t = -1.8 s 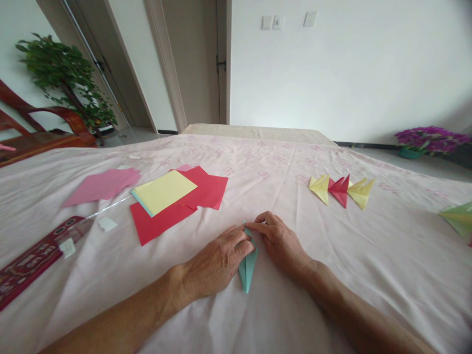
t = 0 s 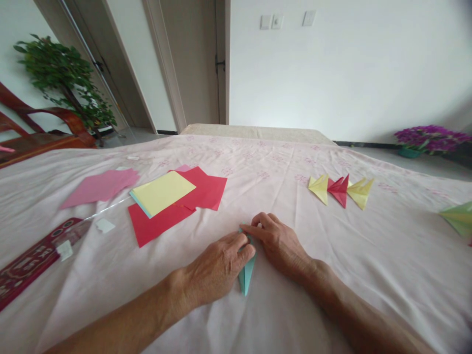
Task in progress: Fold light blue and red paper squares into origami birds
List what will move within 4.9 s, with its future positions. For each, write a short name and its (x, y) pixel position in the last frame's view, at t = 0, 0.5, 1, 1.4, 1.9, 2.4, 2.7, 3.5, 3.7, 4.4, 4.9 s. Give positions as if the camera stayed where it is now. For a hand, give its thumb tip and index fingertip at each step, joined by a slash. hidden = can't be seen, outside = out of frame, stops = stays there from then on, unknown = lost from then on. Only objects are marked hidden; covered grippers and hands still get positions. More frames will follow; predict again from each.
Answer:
light blue folded paper: (248, 265) (250, 266) (246, 258) (245, 256) (245, 259) (250, 246) (248, 248) (247, 258) stops
left hand: (238, 260)/(252, 261) (243, 269)/(253, 271) (249, 324)/(261, 268) (243, 298)/(256, 283) (259, 282)/(244, 261) (249, 244)/(245, 245) (248, 249)/(249, 236) (240, 261)/(247, 256) (240, 257)/(246, 252) (241, 243)/(237, 244) (243, 243)/(246, 246)
right hand: (257, 234)/(240, 227) (253, 236)/(245, 231) (269, 227)/(253, 216) (259, 256)/(259, 248) (260, 257)/(257, 255) (280, 244)/(269, 224) (275, 253)/(266, 240) (258, 261)/(249, 259) (258, 256)/(249, 256) (259, 249)/(261, 248) (256, 248)/(257, 245)

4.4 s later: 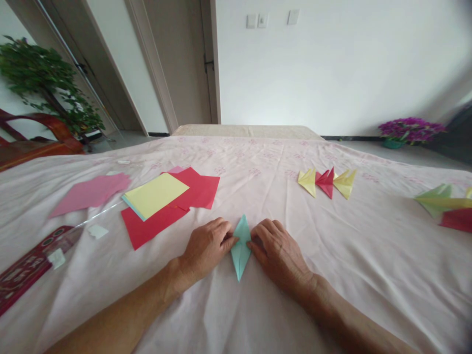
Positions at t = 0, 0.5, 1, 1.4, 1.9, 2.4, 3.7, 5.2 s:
left hand: (234, 238)/(230, 240) (236, 238)/(239, 241) (237, 248)/(250, 239) (240, 261)/(250, 240) (254, 306)/(255, 241) (252, 305)/(255, 244) (252, 308)/(257, 247) (246, 300)/(258, 246)
right hand: (251, 243)/(253, 241) (249, 242)/(249, 239) (249, 241)/(247, 242) (250, 240)/(246, 232) (258, 246)/(244, 235) (263, 251)/(246, 246) (258, 247)/(242, 236) (258, 230)/(243, 223)

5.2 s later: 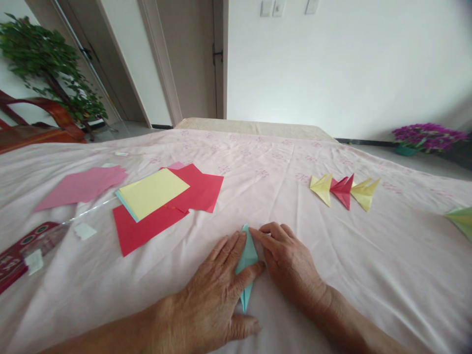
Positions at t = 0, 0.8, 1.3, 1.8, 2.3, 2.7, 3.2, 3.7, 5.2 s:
left hand: (249, 329)/(265, 264) (246, 328)/(262, 266) (248, 327)/(262, 264) (249, 327)/(260, 263) (251, 328)/(261, 263) (262, 331)/(260, 264) (257, 328)/(261, 266) (250, 330)/(261, 267) (242, 281)/(243, 238)
right hand: (266, 244)/(248, 233) (266, 244)/(247, 232) (262, 242)/(247, 233) (265, 242)/(246, 232) (264, 241)/(244, 231) (262, 241)/(245, 235) (264, 233)/(243, 227) (255, 238)/(239, 229) (256, 250)/(252, 252)

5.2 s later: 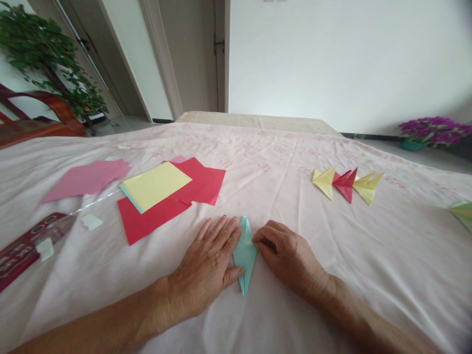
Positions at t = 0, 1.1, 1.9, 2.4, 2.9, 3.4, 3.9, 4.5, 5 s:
light blue folded paper: (246, 255) (246, 260) (248, 265) (248, 267) (250, 271) (252, 266) (252, 266) (250, 264) (254, 267)
left hand: (244, 269)/(245, 229) (239, 251)/(242, 229) (238, 252)/(241, 231) (239, 252)/(240, 230) (243, 254)/(242, 229) (246, 260)/(244, 235) (243, 255)/(243, 239) (243, 250)/(248, 251) (247, 264)/(260, 251)
right hand: (258, 240)/(254, 243) (257, 237)/(247, 238) (261, 244)/(254, 248) (256, 246)/(255, 250) (259, 256)/(254, 256) (268, 248)/(260, 240) (272, 260)/(266, 254) (263, 256)/(268, 256) (266, 260)/(266, 262)

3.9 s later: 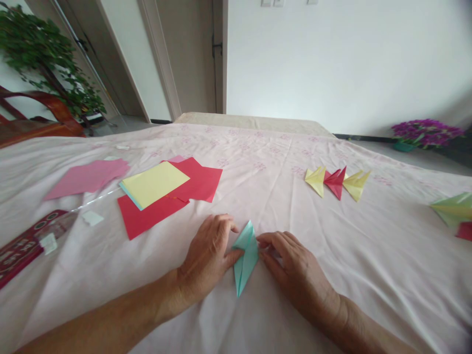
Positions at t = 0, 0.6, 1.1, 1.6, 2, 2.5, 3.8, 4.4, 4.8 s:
left hand: (238, 247)/(237, 232) (237, 243)/(242, 243) (241, 255)/(253, 243) (239, 264)/(256, 248) (238, 270)/(257, 249) (241, 270)/(254, 250) (242, 267)/(253, 254) (243, 267)/(254, 253) (245, 270)/(256, 255)
right hand: (264, 251)/(258, 246) (256, 248)/(261, 248) (259, 251)/(259, 253) (259, 249)/(256, 251) (260, 246)/(253, 237) (260, 244)/(253, 242) (263, 239)/(257, 239) (262, 240)/(255, 234) (263, 236)/(256, 234)

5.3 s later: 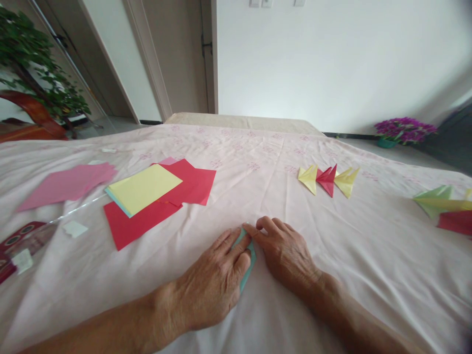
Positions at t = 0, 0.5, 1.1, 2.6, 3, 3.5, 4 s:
left hand: (242, 276)/(255, 257) (243, 274)/(255, 258) (244, 275)/(253, 260) (236, 271)/(249, 259) (235, 271)/(248, 259) (235, 271)/(255, 248) (240, 271)/(258, 247)
right hand: (258, 239)/(245, 228) (263, 240)/(249, 235) (263, 234)/(246, 224) (270, 247)/(252, 234) (265, 251)/(250, 237) (263, 248)/(247, 232) (265, 240)/(246, 228)

